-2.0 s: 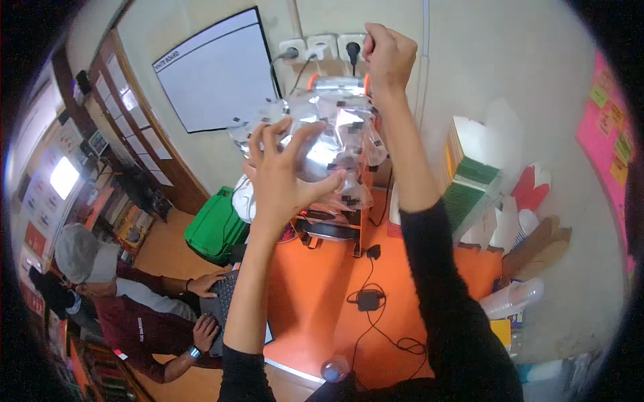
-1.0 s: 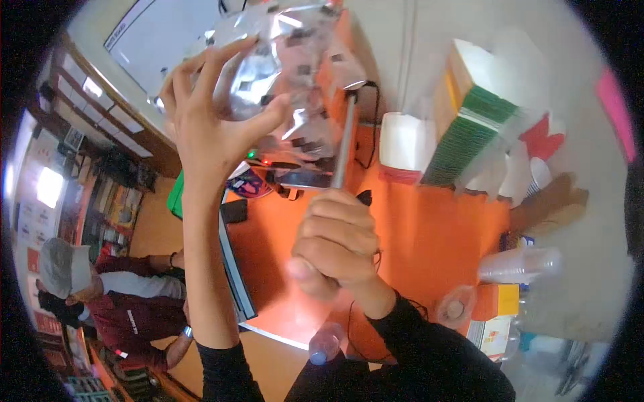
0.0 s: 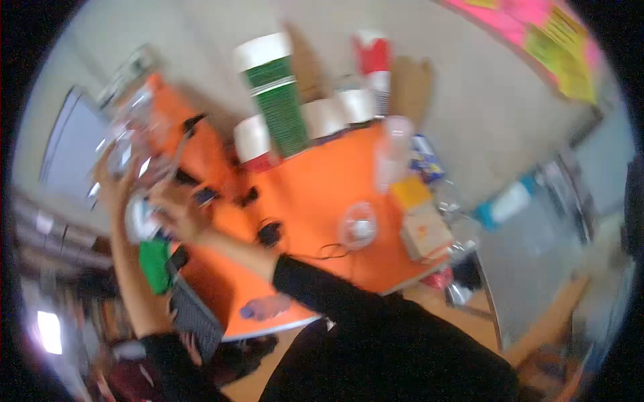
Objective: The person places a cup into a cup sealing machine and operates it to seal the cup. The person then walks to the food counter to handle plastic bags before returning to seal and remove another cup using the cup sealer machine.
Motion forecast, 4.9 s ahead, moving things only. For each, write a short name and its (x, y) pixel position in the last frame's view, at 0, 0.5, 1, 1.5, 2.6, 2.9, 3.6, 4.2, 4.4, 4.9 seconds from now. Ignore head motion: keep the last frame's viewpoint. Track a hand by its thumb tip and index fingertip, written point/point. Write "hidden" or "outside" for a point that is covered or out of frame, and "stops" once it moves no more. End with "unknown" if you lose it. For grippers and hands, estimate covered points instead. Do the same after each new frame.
black power adapter with cable: (287, 244) (287, 244) (287, 244) (287, 244) (287, 244) (287, 244) (302, 252) (291, 227) (285, 227) (283, 227)
left hand: (134, 161)/(116, 144) (138, 161)/(114, 144) (140, 153)/(112, 140) (140, 153)/(110, 140) (139, 152)/(113, 142) (139, 155)/(110, 140) (129, 160)/(102, 145) (124, 168)/(100, 145) (128, 175)/(103, 144) (134, 161)/(108, 135)
right hand: (152, 218)/(155, 207) (150, 218)/(152, 208) (148, 215)/(152, 208) (156, 221)/(169, 215) (169, 230)/(151, 198) (261, 252)/(248, 232) (340, 283)/(339, 278) (304, 206)/(300, 196) (285, 219)/(282, 211) (274, 325)/(251, 304)

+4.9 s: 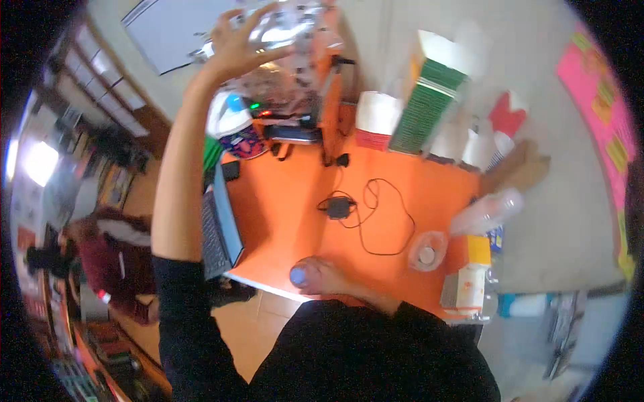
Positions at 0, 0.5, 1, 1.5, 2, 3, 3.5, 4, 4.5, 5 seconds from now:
cup sealer lever with black grip: (310, 115) (310, 115) (310, 115) (310, 115) (310, 115) (329, 109) (333, 111) (318, 117) stops
clear water bottle with blue cap: (307, 273) (400, 210) (450, 199) (452, 198) (426, 205) stops
left hand: (286, 53)/(273, 7) (284, 44)/(271, 8) (282, 25)/outside (230, 40)/(192, 23) (248, 52)/(207, 36) (293, 28)/(261, 6) (299, 21)/(275, 17) (298, 20)/(270, 16) (294, 19)/(269, 16) (291, 18)/(268, 17)
right hand: (304, 295)/(295, 263) (381, 213)/(392, 202) (447, 195)/(456, 188) (449, 196)/(458, 188) (385, 167)/(392, 146) (308, 101)/(313, 104) (314, 101)/(320, 110) (300, 103)/(307, 108) (295, 108)/(304, 116) (302, 106)/(308, 114)

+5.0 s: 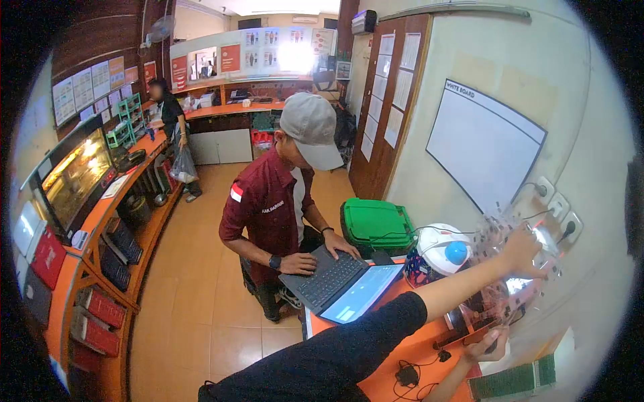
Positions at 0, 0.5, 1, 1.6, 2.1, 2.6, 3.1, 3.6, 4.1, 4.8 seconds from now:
cup sealer lever with black grip: (493, 345) (493, 345) (499, 344) (534, 320) (588, 251) (589, 246) stops
metal sliding cup tray: (457, 316) (457, 316) (457, 316) (457, 316) (457, 316) (457, 316) (457, 316) (448, 314) (433, 323) (420, 323)
left hand: (541, 273)/(534, 251) (541, 274)/(534, 250) (543, 272)/(534, 253) (541, 276)/(532, 252) (546, 271)/(534, 252) (551, 224)/(547, 231) (450, 297)/(449, 293) (433, 306)/(440, 316) (403, 318)/(411, 329) (399, 311)/(414, 319)
right hand: (496, 333)/(490, 334) (498, 331)/(491, 335) (504, 331)/(492, 336) (541, 308)/(528, 314) (595, 234)/(585, 244) (505, 279)/(540, 252) (513, 270)/(535, 249) (521, 261)/(536, 248) (522, 260)/(536, 234) (438, 325)/(455, 324)

